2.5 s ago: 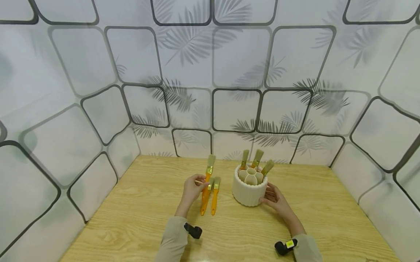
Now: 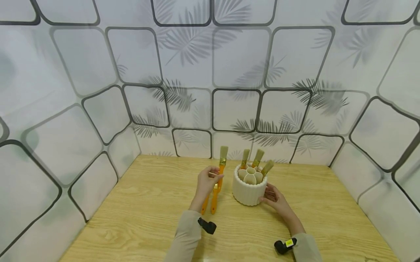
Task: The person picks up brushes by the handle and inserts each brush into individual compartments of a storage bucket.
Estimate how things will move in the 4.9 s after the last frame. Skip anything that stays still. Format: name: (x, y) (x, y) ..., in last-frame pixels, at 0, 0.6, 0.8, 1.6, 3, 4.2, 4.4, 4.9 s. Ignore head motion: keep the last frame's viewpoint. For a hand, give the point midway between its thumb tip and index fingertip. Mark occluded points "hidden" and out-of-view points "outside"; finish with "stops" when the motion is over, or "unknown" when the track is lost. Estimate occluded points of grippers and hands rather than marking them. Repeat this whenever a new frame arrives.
orange-handled paintbrush: (222, 168) (226, 165) (227, 164) (232, 160) (239, 154) (244, 158) stops
left hand: (221, 172) (226, 169) (227, 168) (232, 164) (238, 159) (244, 162) stops

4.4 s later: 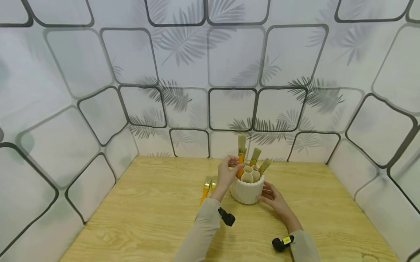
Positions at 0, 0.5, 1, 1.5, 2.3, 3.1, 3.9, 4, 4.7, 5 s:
orange-handled paintbrush: (241, 159) (241, 160) (237, 168) stops
left hand: (241, 162) (241, 163) (237, 164) (232, 168) (227, 172) (221, 175) (214, 177) (214, 177) (211, 181) (210, 182)

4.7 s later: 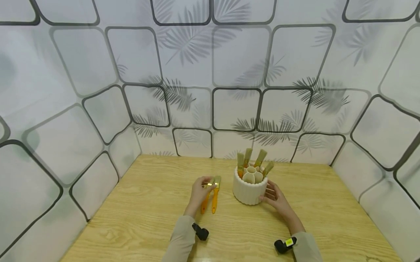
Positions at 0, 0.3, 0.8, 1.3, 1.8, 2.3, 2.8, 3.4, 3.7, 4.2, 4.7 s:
left hand: (214, 181) (213, 182) (212, 185) (211, 187) (208, 189) (207, 192) (208, 193) (208, 194) (207, 193) (206, 192) (205, 190)

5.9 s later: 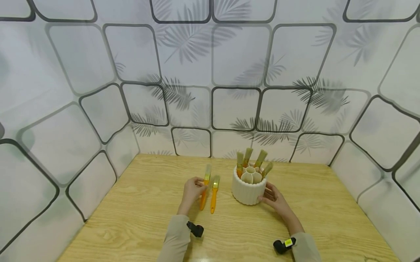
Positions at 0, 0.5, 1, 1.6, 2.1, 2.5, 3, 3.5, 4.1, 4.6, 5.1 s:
orange-handled paintbrush: (205, 187) (207, 186) (207, 184) (210, 182) (213, 181) (215, 180) (217, 179) (220, 177) (223, 174) (224, 174) (226, 171)
left hand: (206, 183) (207, 182) (207, 181) (211, 180) (213, 180) (215, 179) (218, 178) (220, 176) (223, 173) (224, 173) (226, 170)

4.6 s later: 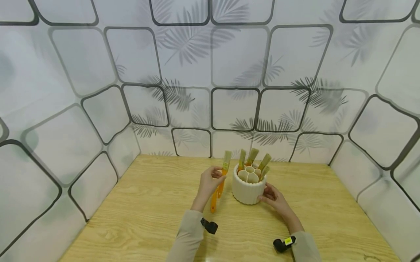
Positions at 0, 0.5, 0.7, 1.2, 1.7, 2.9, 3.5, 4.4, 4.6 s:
orange-handled paintbrush: (224, 173) (226, 170) (227, 169) (228, 168) (229, 167) (231, 160) (233, 158) (235, 155) (236, 155)
left hand: (224, 173) (226, 170) (227, 168) (228, 167) (229, 166) (231, 160) (232, 159) (234, 155) (235, 154)

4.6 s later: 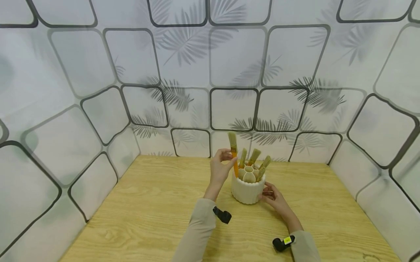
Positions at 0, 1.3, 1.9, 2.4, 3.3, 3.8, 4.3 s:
orange-handled paintbrush: (234, 155) (239, 159) (241, 160) (241, 161) (241, 170) stops
left hand: (234, 154) (239, 158) (240, 160) (240, 160) (235, 163) (232, 167) (230, 169)

